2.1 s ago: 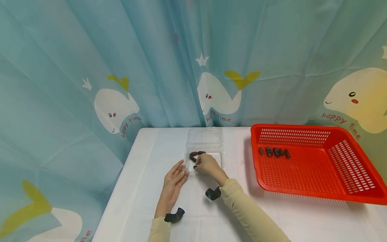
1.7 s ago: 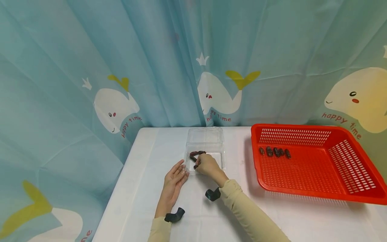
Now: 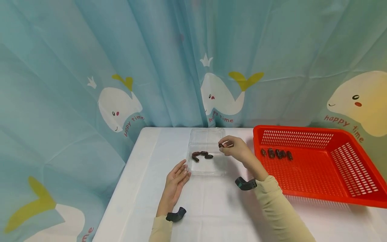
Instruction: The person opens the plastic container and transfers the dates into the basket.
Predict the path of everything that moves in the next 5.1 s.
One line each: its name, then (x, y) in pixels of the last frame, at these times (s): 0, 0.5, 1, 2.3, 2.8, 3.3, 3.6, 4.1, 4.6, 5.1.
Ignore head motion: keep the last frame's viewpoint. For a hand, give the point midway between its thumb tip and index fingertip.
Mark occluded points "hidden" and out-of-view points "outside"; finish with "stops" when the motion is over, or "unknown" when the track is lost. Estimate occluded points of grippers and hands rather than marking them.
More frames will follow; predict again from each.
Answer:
dark brown date: (221, 145) (244, 138) (263, 136) (271, 160) (268, 165) stops
right hand: (219, 147) (242, 140) (260, 137) (269, 158) (269, 163) (268, 165) (268, 165) (267, 162) (262, 152) (253, 147)

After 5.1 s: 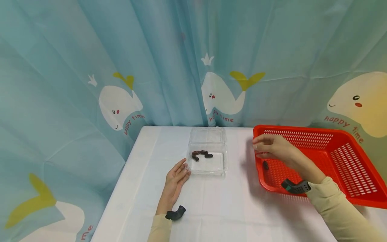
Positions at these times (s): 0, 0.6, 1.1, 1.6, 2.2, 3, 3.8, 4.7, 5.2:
dark brown date: (209, 156) (209, 156) (209, 156) (209, 156) (209, 156) (206, 155) (204, 158) (212, 146) (220, 142)
right hand: (253, 146) (232, 147) (216, 146) (206, 146) (203, 151) (204, 157) (205, 160) (209, 147) (220, 141)

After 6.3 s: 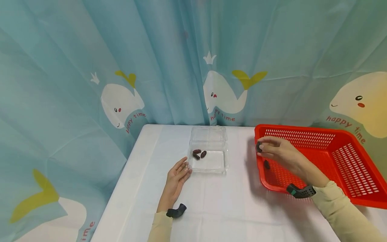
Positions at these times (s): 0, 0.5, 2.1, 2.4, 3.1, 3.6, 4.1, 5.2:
dark brown date: (259, 147) (271, 150) (275, 166) stops
right hand: (259, 145) (271, 148) (283, 161) (276, 163) (276, 165) (274, 156) (269, 147) (221, 140)

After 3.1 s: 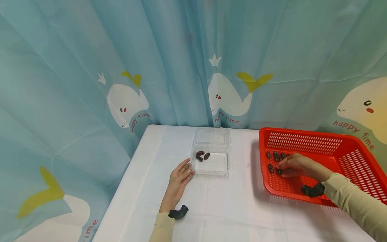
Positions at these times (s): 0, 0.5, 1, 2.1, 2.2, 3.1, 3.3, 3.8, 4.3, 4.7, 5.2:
right hand: (280, 168) (278, 160) (273, 150) (225, 142) (221, 142) (203, 147) (202, 148) (200, 151) (201, 155) (205, 158) (206, 159)

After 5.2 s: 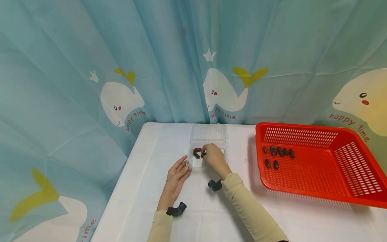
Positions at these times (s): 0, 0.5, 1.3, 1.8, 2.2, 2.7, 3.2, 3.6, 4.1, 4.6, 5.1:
reddish-brown date: (203, 153) (204, 154) (204, 155) (206, 152) (210, 148) (214, 145) (221, 143) (234, 141) (254, 141) (267, 146) (278, 155)
right hand: (203, 156) (204, 156) (204, 158) (206, 155) (209, 149) (214, 145) (221, 142) (235, 141) (255, 140) (270, 145) (277, 154)

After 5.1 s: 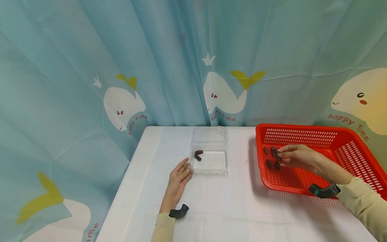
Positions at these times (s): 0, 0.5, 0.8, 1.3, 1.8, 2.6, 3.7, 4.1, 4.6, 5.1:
reddish-brown date: (278, 155) (284, 161) (285, 165) stops
right hand: (278, 155) (286, 162) (287, 164) (286, 165) (286, 165) (283, 160) (241, 147) (226, 149) (212, 148) (203, 152)

